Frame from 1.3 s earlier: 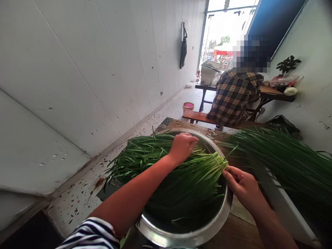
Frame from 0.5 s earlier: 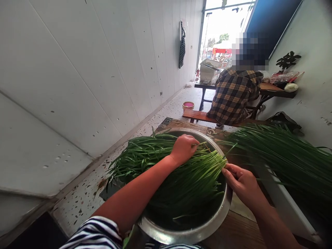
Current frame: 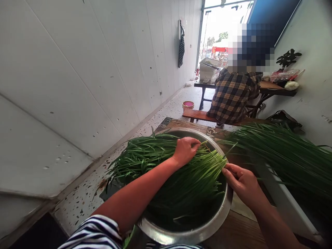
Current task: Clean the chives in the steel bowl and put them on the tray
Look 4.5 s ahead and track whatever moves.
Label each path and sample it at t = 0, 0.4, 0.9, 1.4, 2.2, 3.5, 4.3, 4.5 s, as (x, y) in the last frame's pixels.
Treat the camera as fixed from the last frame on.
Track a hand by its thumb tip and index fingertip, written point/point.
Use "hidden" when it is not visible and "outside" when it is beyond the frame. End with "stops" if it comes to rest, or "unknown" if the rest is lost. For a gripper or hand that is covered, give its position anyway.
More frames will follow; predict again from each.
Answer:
left hand: (199, 145)/(201, 145) (201, 146)/(203, 145) (201, 146)/(203, 145) (201, 146)/(203, 144) (195, 149)/(195, 145) (201, 144)/(201, 147) stops

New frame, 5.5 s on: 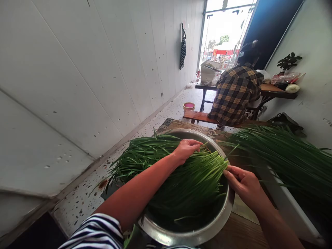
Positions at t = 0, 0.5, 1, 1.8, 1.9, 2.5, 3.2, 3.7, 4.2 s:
left hand: (201, 145)/(204, 145) (202, 146)/(205, 146) (204, 150)/(206, 150) (202, 154)/(202, 155) (202, 152)/(203, 154) (206, 146)/(206, 148) stops

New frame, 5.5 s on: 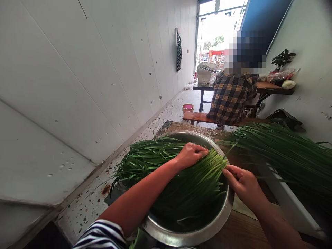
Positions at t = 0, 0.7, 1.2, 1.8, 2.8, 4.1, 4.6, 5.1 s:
left hand: (207, 151)/(209, 153) (195, 149)/(195, 150) (202, 148)/(204, 147) (202, 149)/(202, 146) (188, 148)/(190, 149) (200, 145)/(200, 144) (201, 148)/(201, 147) (201, 149)/(201, 147)

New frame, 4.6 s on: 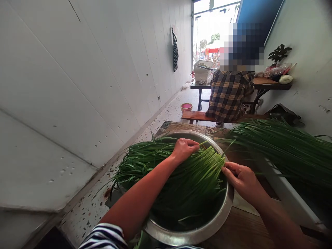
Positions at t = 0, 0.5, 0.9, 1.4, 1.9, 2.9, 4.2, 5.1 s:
bunch of chives on a skewer: (196, 178) (196, 177) (196, 178) (196, 176) (185, 195) (194, 176) (193, 176) (183, 199)
left hand: (200, 147)/(200, 145) (200, 148)/(200, 145) (201, 149)/(202, 147) (194, 148)/(195, 149) (193, 173)/(194, 170) (198, 143)/(199, 142) (202, 143)/(204, 142) (189, 149)/(189, 148)
right hand: (221, 168)/(216, 170) (221, 168)/(217, 173) (221, 167)/(216, 172) (221, 169)/(217, 171) (217, 211)/(204, 205) (221, 168)/(215, 168) (221, 168)/(220, 176) (219, 207)/(205, 205)

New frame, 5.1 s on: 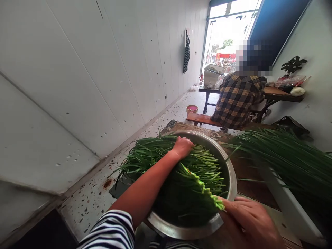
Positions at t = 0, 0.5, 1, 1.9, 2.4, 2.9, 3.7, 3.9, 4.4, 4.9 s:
bunch of chives on a skewer: (188, 195) (197, 176) (197, 176) (198, 176) (198, 176) (197, 175) (191, 178) (192, 177) (226, 143) (241, 123)
left hand: (193, 150)/(193, 149) (201, 142)/(204, 142) (204, 144)/(207, 145) (206, 145)/(208, 144) (206, 145)/(208, 144) (208, 150)/(211, 150) (216, 161)/(207, 165) (217, 163)/(209, 167) (198, 179)/(200, 176) (172, 147)/(179, 120)
right hand: (223, 207)/(209, 203) (227, 171)/(220, 173) (226, 171)/(220, 170) (225, 171)/(220, 170) (226, 171)/(220, 172) (227, 171)/(223, 176) (248, 197)/(233, 195) (247, 194)/(232, 193) outside/(319, 154) unknown

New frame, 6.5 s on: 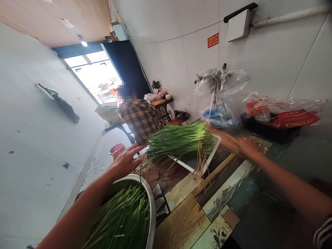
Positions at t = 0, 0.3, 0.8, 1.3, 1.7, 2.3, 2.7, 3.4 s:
thin bamboo skewer: hidden hidden hidden (131, 220) (80, 201) (128, 179) (130, 186) (130, 188)
pile of loose green chives: (120, 220) (120, 220) (120, 220) (120, 220) (120, 220) (120, 220) outside outside
left hand: (144, 158)/(145, 148) (114, 228)/(122, 205) outside (86, 228)/(94, 212) (75, 210)/(91, 193) (108, 205)/(102, 199) (111, 212)/(101, 220) (102, 242)/(109, 218)

